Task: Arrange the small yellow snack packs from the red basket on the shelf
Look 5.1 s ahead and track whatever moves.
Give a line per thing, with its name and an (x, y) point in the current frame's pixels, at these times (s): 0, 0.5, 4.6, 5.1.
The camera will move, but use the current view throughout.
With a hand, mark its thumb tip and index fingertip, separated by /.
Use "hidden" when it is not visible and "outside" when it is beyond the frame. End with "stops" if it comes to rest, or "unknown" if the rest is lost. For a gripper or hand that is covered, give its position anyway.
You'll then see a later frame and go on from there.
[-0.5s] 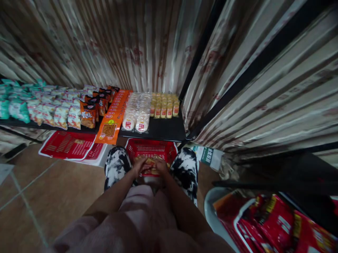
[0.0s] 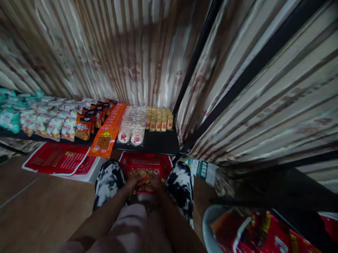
small yellow snack pack: (144, 176) (143, 171) hidden (148, 128)

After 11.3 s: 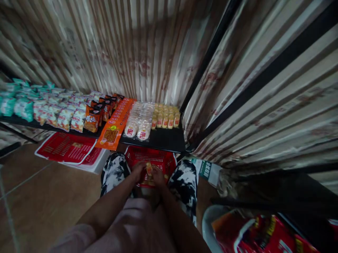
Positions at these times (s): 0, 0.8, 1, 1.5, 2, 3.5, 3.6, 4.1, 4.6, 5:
small yellow snack pack: hidden (154, 160) (155, 159) (159, 153) (161, 146) (161, 129) (161, 129) (161, 126) stops

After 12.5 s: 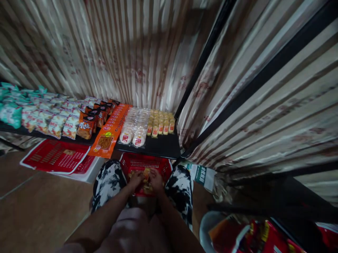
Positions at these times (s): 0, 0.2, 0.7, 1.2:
small yellow snack pack: (146, 174) (148, 170) (152, 163) (159, 154)
left hand: (146, 176)/(147, 174) (147, 173)/(147, 171) (151, 167)/(150, 162) (154, 159)/(156, 155)
right hand: (149, 172)/(150, 170) (149, 171)/(150, 167) (154, 167)/(155, 164) (160, 159)/(160, 157)

